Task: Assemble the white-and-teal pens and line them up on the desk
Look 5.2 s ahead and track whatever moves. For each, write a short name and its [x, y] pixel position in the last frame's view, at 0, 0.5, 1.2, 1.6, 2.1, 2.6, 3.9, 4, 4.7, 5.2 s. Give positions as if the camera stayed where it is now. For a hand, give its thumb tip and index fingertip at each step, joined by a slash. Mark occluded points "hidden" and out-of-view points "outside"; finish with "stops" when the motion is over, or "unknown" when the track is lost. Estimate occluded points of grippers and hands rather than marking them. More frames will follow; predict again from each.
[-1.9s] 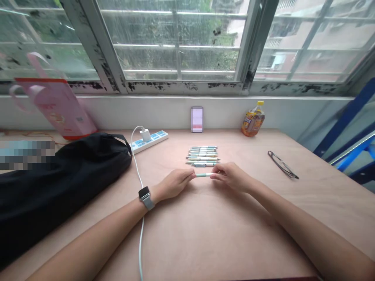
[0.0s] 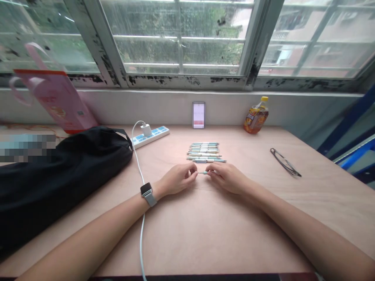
white-and-teal pen: [207, 173] [214, 173] hidden hidden hidden [216, 175] [216, 175] [216, 175] [214, 173] [211, 173]
left hand: [196, 174]/[195, 176] [193, 168]/[195, 171] [197, 172]/[200, 175] [199, 174]/[200, 177] [198, 169]/[198, 170] [196, 166]/[197, 166] [202, 176]/[201, 178] [200, 175]/[200, 176] [197, 171]/[196, 172] [198, 173]/[198, 174]
right hand: [208, 173]/[206, 173] [212, 172]/[214, 173] [203, 175]/[204, 177] [203, 175]/[203, 178] [205, 185]/[200, 185] [218, 158]/[217, 160] [202, 176]/[202, 175] [205, 176]/[206, 170] [219, 172]/[217, 173] [215, 173]/[214, 173]

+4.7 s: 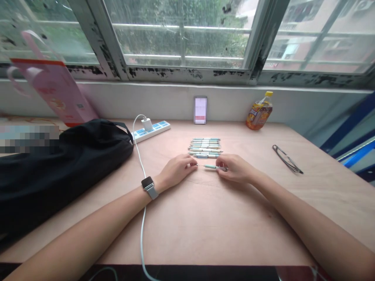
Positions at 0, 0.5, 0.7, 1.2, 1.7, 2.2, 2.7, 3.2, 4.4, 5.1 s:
white-and-teal pen: [216, 168] [213, 168] [210, 166] [210, 165] [209, 165] [209, 165] [209, 165] [210, 166] [208, 163] [209, 161]
left hand: [198, 166]/[197, 167] [199, 168]/[199, 169] [198, 167]/[198, 168] [198, 167]/[198, 169] [198, 167]/[198, 168] [197, 166]/[197, 168] [198, 166]/[198, 168] [198, 167]/[198, 169] [197, 165]/[198, 167] [190, 160]/[190, 163]
right hand: [220, 168]/[219, 169] [216, 168]/[215, 169] [215, 166]/[214, 167] [217, 166]/[213, 165] [214, 167]/[213, 164] [214, 168]/[213, 165] [213, 164]/[217, 169] [213, 168]/[214, 165] [214, 163]/[215, 165] [229, 158]/[225, 150]

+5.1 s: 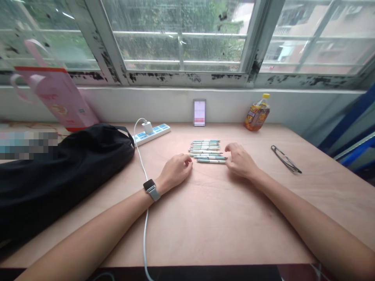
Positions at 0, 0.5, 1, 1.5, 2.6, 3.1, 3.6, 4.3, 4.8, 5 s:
left hand: [190, 162]/[191, 165] [189, 162]/[185, 167] [188, 153]/[187, 154] [190, 157]/[190, 153] [188, 155]/[191, 154] [189, 156]/[191, 156] [191, 156]/[194, 155] [196, 159]/[194, 155] stops
right hand: [229, 159]/[224, 151] [234, 159]/[233, 160] [233, 152]/[227, 148] [227, 152]/[224, 151] [222, 153]/[219, 153] [226, 158]/[220, 154] [222, 167]/[217, 153] [221, 163]/[221, 150] [222, 160]/[220, 154] [222, 160]/[220, 153]

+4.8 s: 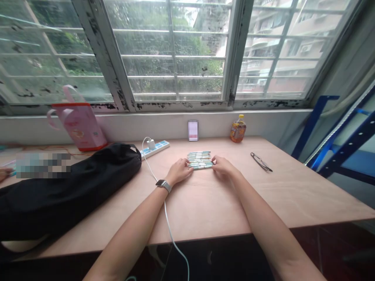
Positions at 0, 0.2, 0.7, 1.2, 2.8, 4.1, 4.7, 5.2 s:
left hand: [192, 168]/[190, 164] [191, 167]/[190, 164] [190, 167]/[189, 163] [190, 167]/[188, 163] [196, 165]/[195, 166] [194, 165]/[193, 172] [196, 167]/[195, 169] [196, 167]/[194, 167]
right hand: [213, 166]/[211, 162] [213, 166]/[211, 161] [214, 165]/[211, 162] [213, 166]/[209, 162] [199, 154]/[204, 166] [197, 165]/[199, 166] stops

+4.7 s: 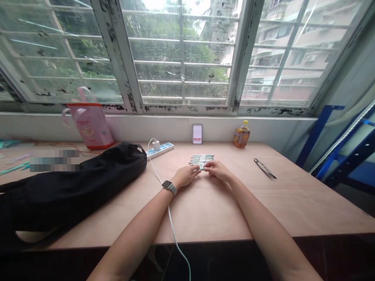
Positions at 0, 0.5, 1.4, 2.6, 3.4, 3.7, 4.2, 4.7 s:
right hand: [202, 169]/[204, 169] [202, 167]/[202, 167] [202, 167]/[202, 167] [204, 168]/[204, 167] [204, 170]/[203, 171] [202, 169]/[200, 170] [209, 164]/[208, 163] [202, 168]/[202, 168]

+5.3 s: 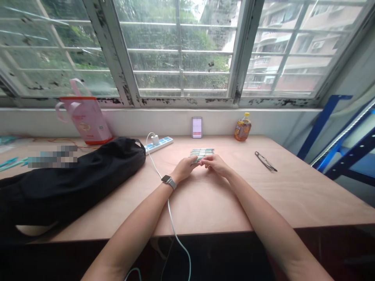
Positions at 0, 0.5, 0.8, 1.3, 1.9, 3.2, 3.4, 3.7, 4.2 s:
right hand: [200, 161]/[200, 164] [204, 157]/[205, 159] [204, 157]/[204, 157] [204, 157]/[204, 157] [200, 161]/[200, 160] [202, 159]/[205, 167] stops

